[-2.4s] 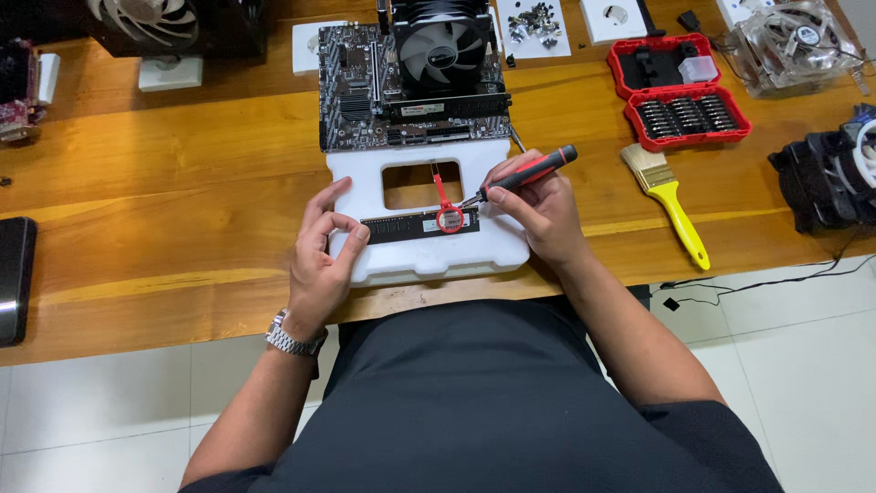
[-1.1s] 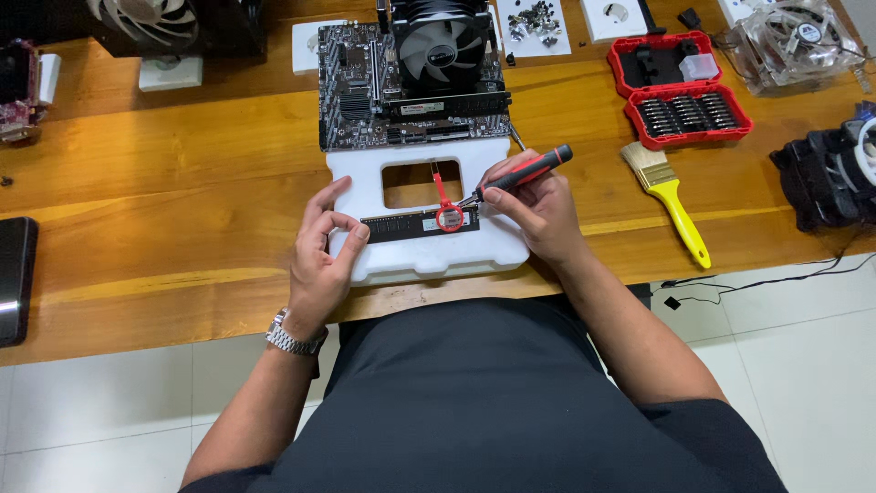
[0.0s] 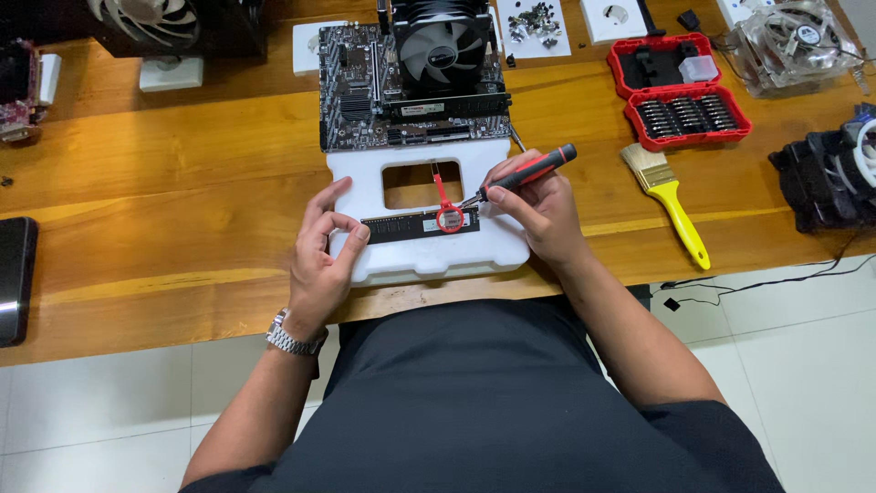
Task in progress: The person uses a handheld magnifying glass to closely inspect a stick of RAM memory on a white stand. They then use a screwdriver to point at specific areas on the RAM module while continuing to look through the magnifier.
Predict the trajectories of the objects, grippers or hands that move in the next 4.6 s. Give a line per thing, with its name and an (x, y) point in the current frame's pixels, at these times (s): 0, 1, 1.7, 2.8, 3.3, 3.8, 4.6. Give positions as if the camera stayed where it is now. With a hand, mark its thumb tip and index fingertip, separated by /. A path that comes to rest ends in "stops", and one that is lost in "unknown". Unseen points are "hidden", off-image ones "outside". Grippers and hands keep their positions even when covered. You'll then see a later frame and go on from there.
red and black screwdriver: (524, 174) (557, 167) (539, 175) (536, 166) stops
right hand: (488, 190)/(496, 180) (533, 179)/(535, 169) (517, 189)/(519, 180) (517, 170)/(520, 165) stops

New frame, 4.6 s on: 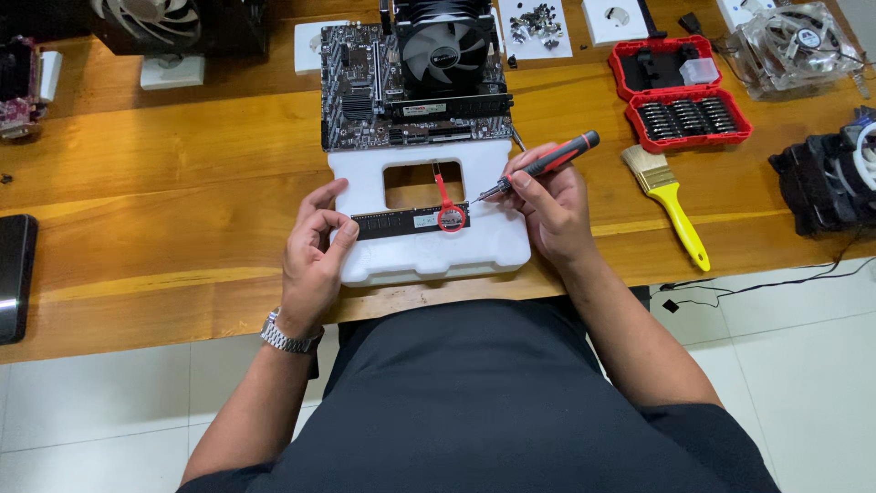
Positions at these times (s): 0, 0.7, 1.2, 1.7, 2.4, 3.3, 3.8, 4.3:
red and black screwdriver: (538, 167) (551, 165) (539, 176) (537, 179) (536, 178) (533, 173) (523, 181) (522, 181)
right hand: (519, 172)/(521, 166) (530, 173)/(529, 166) (512, 189)/(513, 182) (512, 194)/(513, 186) (510, 192)/(512, 184) (508, 179)/(515, 172) (489, 191)/(497, 180) (489, 191)/(497, 180)

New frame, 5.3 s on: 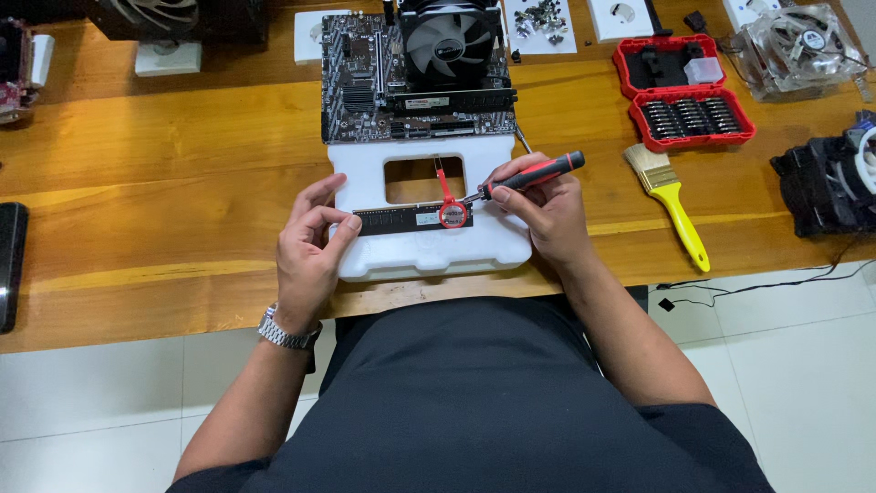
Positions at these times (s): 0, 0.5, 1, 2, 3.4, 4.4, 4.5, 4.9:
red and black screwdriver: (526, 178) (527, 176) (548, 169) (531, 172) (523, 177) stops
right hand: (491, 188)/(499, 175) (493, 186)/(503, 175) (527, 176)/(524, 170) (505, 181)/(510, 174) (491, 188)/(497, 178) stops

